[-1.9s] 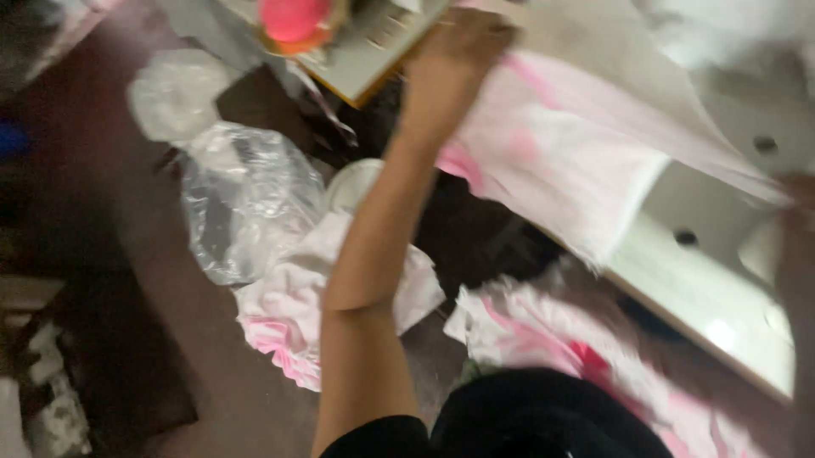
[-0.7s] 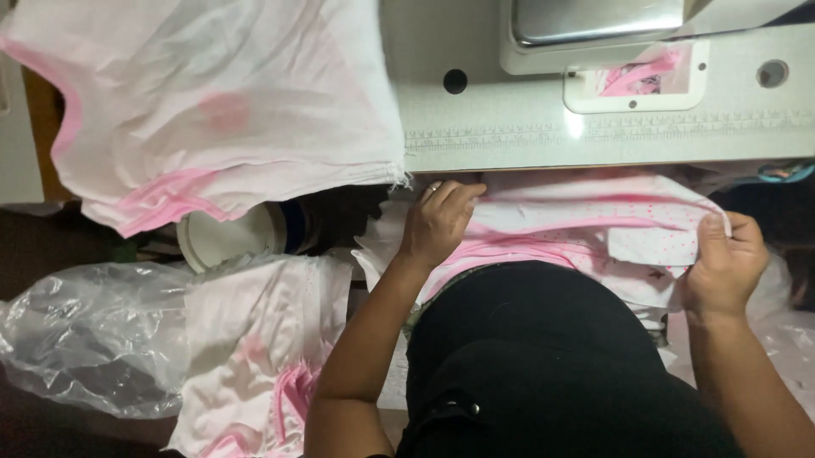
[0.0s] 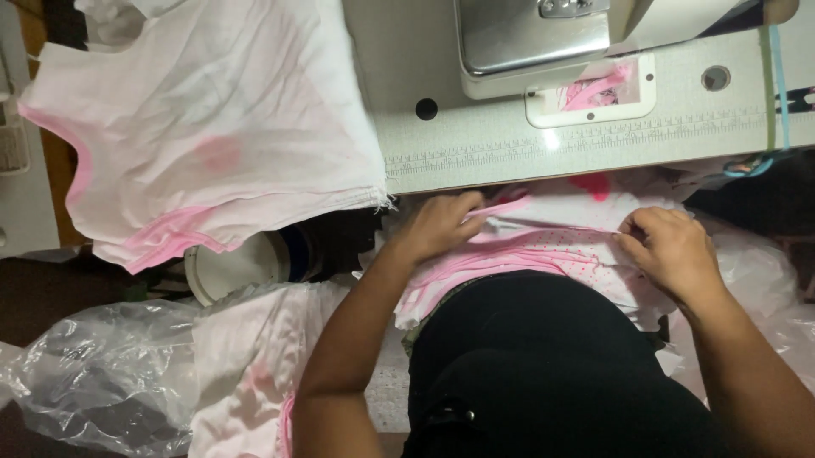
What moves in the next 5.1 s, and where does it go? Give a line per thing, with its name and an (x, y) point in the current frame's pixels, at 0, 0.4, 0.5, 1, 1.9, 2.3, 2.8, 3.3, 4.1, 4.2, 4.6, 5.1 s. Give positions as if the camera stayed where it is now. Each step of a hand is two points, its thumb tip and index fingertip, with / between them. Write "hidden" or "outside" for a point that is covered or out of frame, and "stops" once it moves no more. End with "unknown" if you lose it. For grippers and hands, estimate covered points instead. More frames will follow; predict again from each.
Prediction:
polka-dot baby vest with pink trim: (560, 214) (421, 265) (410, 268) (429, 147) (430, 161) (419, 155) (415, 156) (418, 157) (420, 162) (420, 164) (417, 169) (415, 111)
left hand: (484, 219)/(477, 215) (320, 338)/(350, 354) (316, 360)/(334, 333) (398, 154)/(415, 153) (523, 195)/(523, 183) (527, 189)/(524, 183) (521, 181)/(524, 176) (519, 180)/(514, 175) (502, 221)/(503, 221) (503, 231)/(504, 230) (476, 249)/(468, 243) (547, 9)/outside
right hand: (618, 239)/(629, 234) (530, 223)/(536, 212) (516, 217)/(525, 205) (483, 200)/(471, 176) (530, 177)/(527, 173) (525, 192)/(523, 183) (529, 184)/(520, 176) (508, 225)/(542, 173) (504, 219)/(512, 210) (505, 227)/(517, 222) (553, 259)/(559, 250) (515, 110)/(505, 87)

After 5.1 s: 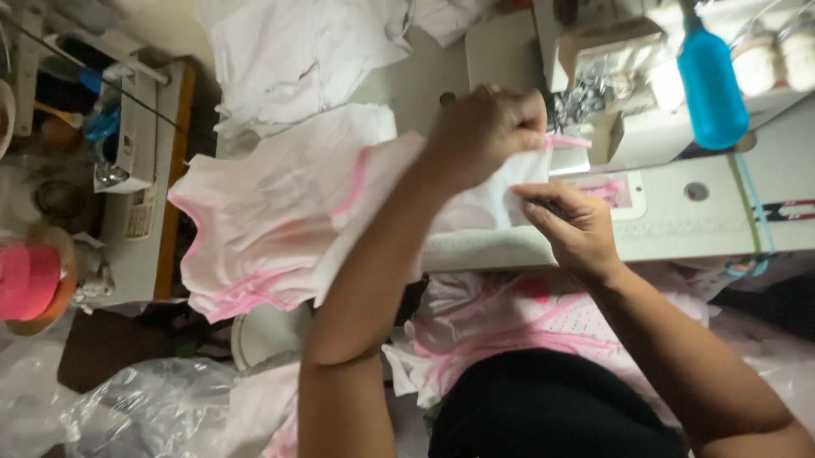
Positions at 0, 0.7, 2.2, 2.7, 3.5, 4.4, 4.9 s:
polka-dot baby vest with pink trim: (452, 204) (452, 191) (485, 179) (441, 189) (432, 181) (641, 208) (568, 230)
left hand: (541, 145)/(527, 140) (569, 137)/(561, 140) (548, 108)/(545, 102) (540, 141)/(531, 149) (522, 102)/(529, 71) (644, 221)/(631, 210) (519, 308)/(519, 303)
right hand: (526, 206)/(518, 190) (576, 205)/(573, 189) (568, 193)/(570, 168) (570, 146)/(558, 144) (599, 191)/(597, 186) (672, 222)/(650, 192) (627, 190)/(626, 180)

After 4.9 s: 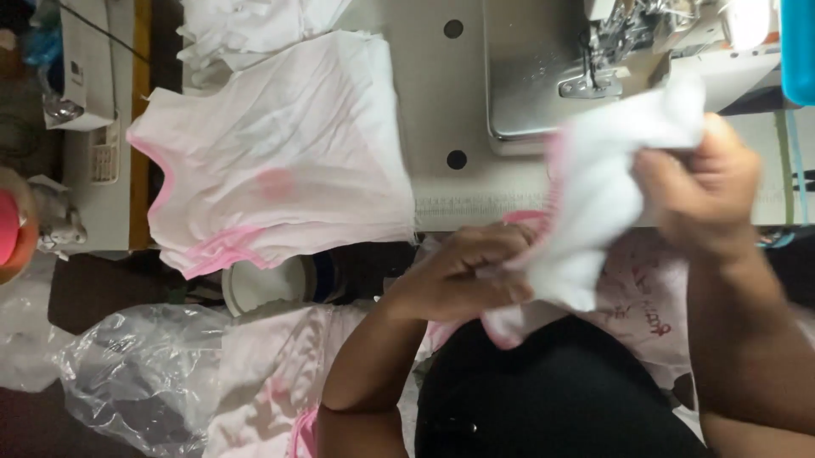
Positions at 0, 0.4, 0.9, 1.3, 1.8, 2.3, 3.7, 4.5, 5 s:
polka-dot baby vest with pink trim: (592, 204) (505, 246) (534, 198) (536, 167) (518, 187) (515, 242) (514, 190) (513, 184) (532, 181)
left hand: (529, 299)/(529, 292) (521, 292)/(530, 258) (524, 97)/(493, 3) (569, 141)/(586, 125) (605, 191)/(592, 182) (563, 225)/(554, 225) (572, 125)/(577, 103) (571, 115)/(559, 95) (582, 112)/(566, 107)
right hand: (664, 156)/(665, 143) (539, 292)/(545, 254) (612, 186)/(610, 208) (607, 146)/(602, 142) (597, 190)/(588, 175) (597, 271)/(599, 261) (587, 232)/(599, 221) (564, 169)/(569, 171) (573, 167)/(569, 180)

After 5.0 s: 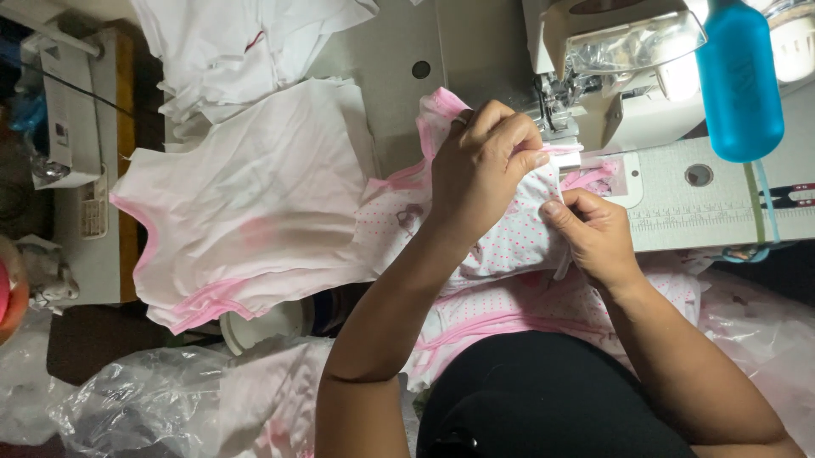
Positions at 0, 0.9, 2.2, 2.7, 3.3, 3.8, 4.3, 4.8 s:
polka-dot baby vest with pink trim: (503, 223) (508, 211) (464, 170) (486, 171) (484, 162) (493, 153) (493, 166) (488, 163)
left hand: (543, 156)/(526, 153) (559, 128)/(541, 130) (517, 146)/(510, 170) (512, 173)/(510, 152) (542, 194)/(554, 177) (517, 177)/(536, 175) stops
right hand: (542, 206)/(540, 218) (566, 203)/(567, 212) (590, 166)/(589, 161) (677, 143)/(678, 145) (592, 165)/(612, 134) (644, 174)/(666, 157) (574, 266)/(579, 255) (570, 275)/(584, 252)

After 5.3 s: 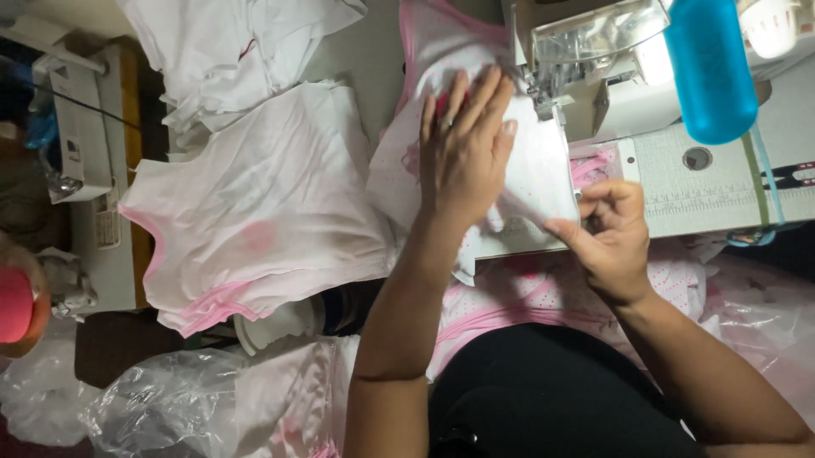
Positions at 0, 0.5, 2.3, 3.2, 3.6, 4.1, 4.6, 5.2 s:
polka-dot baby vest with pink trim: (478, 146) (464, 98) (254, 211) stops
polka-dot baby vest with pink trim: (541, 293) (541, 293) (498, 301) (386, 345) (435, 237) stops
left hand: (514, 124)/(510, 80) (421, 24)/outside (415, 297)/(425, 286) (303, 357)/(310, 357) (383, 185)/(372, 174) (434, 256)/(432, 257) (531, 248)/(541, 233) (506, 250)/(494, 242)
right hand: (551, 224)/(589, 194) (553, 185)/(592, 154) (555, 298)/(545, 286) (513, 313)/(511, 298) (521, 220)/(533, 211) (518, 215)/(532, 219) (552, 233)/(570, 219) (546, 221)/(551, 220)

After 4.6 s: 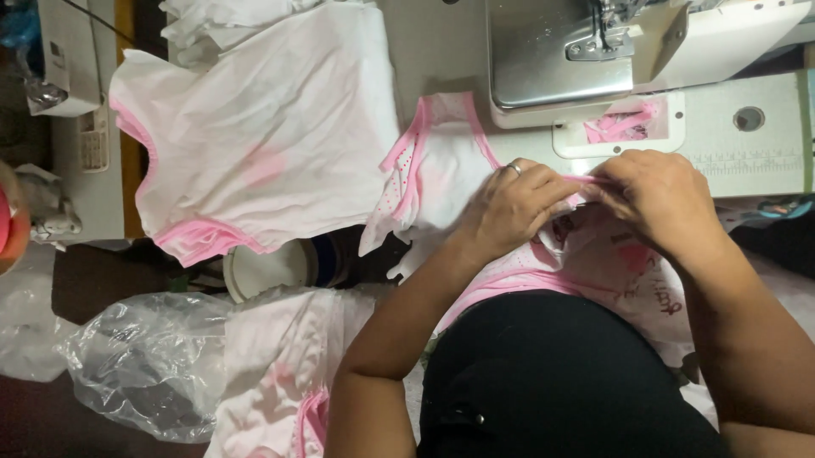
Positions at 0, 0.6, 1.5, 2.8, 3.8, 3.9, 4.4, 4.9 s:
polka-dot baby vest with pink trim: (465, 184) (463, 186) (445, 183) (481, 212) (437, 136) (447, 126) (457, 118) (508, 102)
left hand: (564, 203)/(578, 188) (535, 205)/(525, 195) (522, 211)/(516, 193) (483, 259)/(471, 256) (593, 57)/(582, 41) (596, 66)/(586, 43) (624, 45)/(597, 44) outside
right hand: (584, 193)/(603, 180) (583, 177)/(588, 176) (525, 218)/(527, 207) (528, 246)/(526, 238) (572, 133)/(563, 111) (579, 136)/(570, 116) (609, 121)/(606, 101) (594, 111)/(599, 81)

